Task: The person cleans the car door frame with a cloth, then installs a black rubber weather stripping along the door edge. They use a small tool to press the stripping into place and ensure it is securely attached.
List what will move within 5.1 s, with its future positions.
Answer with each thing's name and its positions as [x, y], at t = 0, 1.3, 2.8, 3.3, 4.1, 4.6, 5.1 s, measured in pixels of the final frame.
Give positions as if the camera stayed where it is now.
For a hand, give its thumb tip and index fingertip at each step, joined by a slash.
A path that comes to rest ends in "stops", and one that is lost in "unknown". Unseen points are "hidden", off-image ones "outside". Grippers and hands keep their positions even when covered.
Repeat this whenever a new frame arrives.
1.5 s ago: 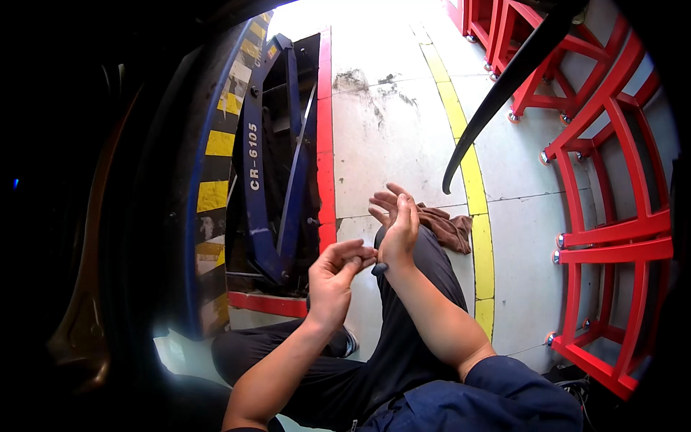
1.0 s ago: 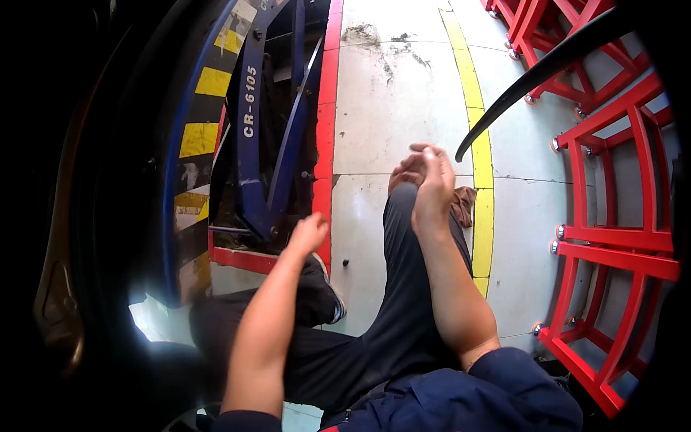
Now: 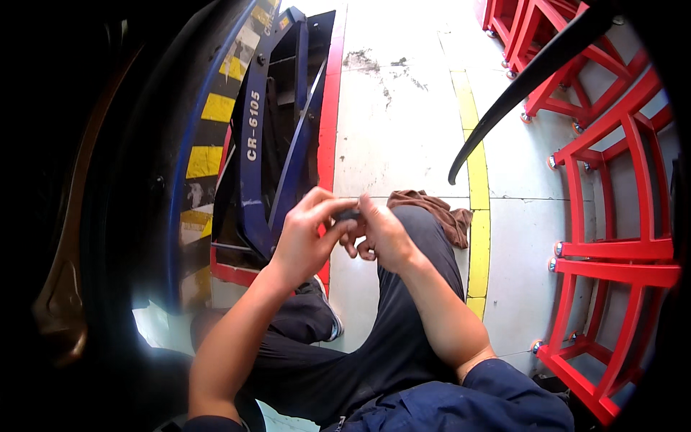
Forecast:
black stretchy sealant strip: [348, 216] [341, 234] [365, 252] [351, 243] [350, 208] [346, 182] [358, 150]
left hand: [348, 223]/[352, 203] [341, 247]/[346, 213] [357, 278]/[369, 243] [349, 246]/[355, 227] [301, 201]/[300, 181] [271, 170]/[263, 151] [253, 133]/[241, 124]
right hand: [362, 195]/[344, 226] [376, 237]/[355, 242] [398, 251]/[371, 254] [375, 240]/[358, 244] [408, 209]/[397, 230] [426, 204]/[428, 201] [492, 195]/[501, 192]

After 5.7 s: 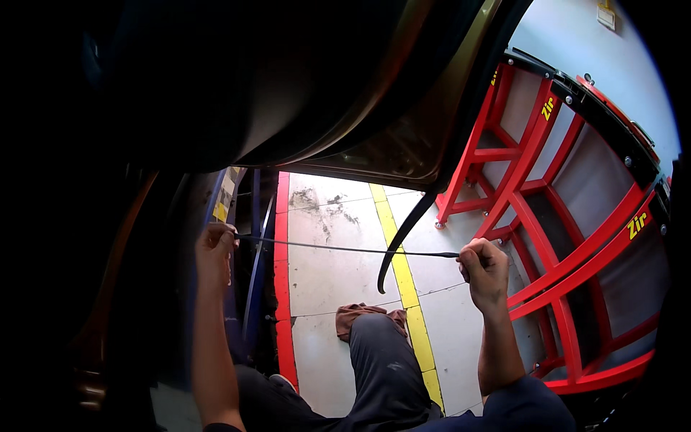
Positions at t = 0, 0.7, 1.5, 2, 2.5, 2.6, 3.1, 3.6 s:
black stretchy sealant strip: [348, 249] [324, 206] [277, 184] [283, 190] [303, 247] [315, 247] [348, 228] [370, 221]
left hand: [233, 232]/[230, 232] [202, 193]/[189, 181] [206, 168]/[199, 163] [217, 179]/[208, 175] [289, 188]/[292, 193] [308, 195]/[309, 206] [351, 238]/[353, 226] [372, 229]/[372, 216]
right hand: [458, 254]/[458, 256] [446, 231]/[450, 217] [404, 220]/[409, 208] [402, 217]/[407, 208] [359, 228]/[363, 215] [357, 234]/[358, 217] [364, 235]/[367, 224] [392, 228]/[394, 218]

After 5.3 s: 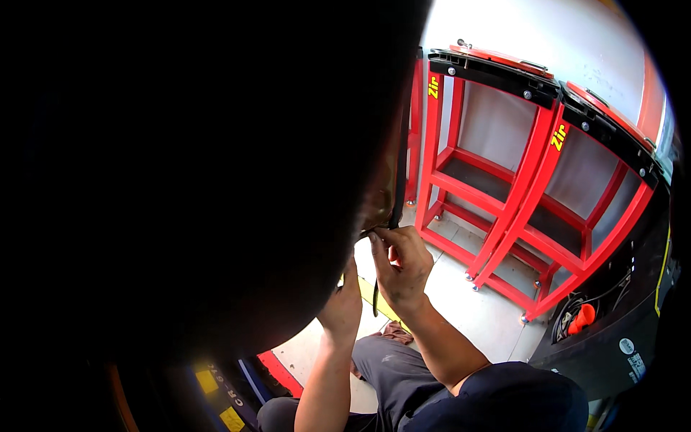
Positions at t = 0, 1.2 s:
black stretchy sealant strip: [366, 232] [344, 245]
left hand: [349, 253]/[344, 243] [333, 259]/[327, 247]
right hand: [374, 238]/[380, 232] [363, 231]/[350, 251]

